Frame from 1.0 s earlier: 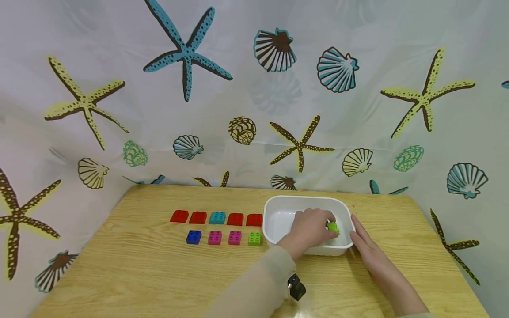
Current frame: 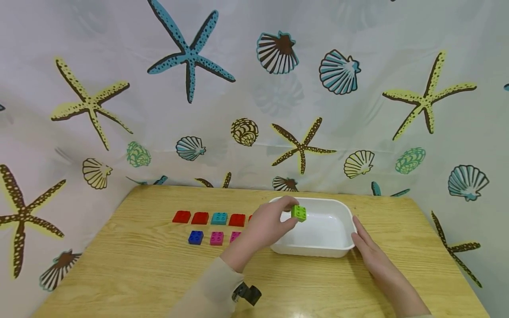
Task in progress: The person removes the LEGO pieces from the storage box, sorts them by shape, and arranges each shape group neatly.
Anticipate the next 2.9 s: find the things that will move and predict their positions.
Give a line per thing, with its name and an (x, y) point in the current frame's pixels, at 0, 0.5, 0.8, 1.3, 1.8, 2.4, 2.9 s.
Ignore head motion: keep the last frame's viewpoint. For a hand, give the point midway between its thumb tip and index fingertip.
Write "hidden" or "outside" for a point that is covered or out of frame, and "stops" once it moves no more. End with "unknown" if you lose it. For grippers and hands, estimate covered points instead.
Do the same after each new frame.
lime green square LEGO brick: (299, 213) (268, 220) (242, 219) (205, 223) (181, 228) (175, 235) (175, 234)
left hand: (281, 208) (252, 213) (229, 214) (196, 216) (175, 220) (169, 226) (168, 226)

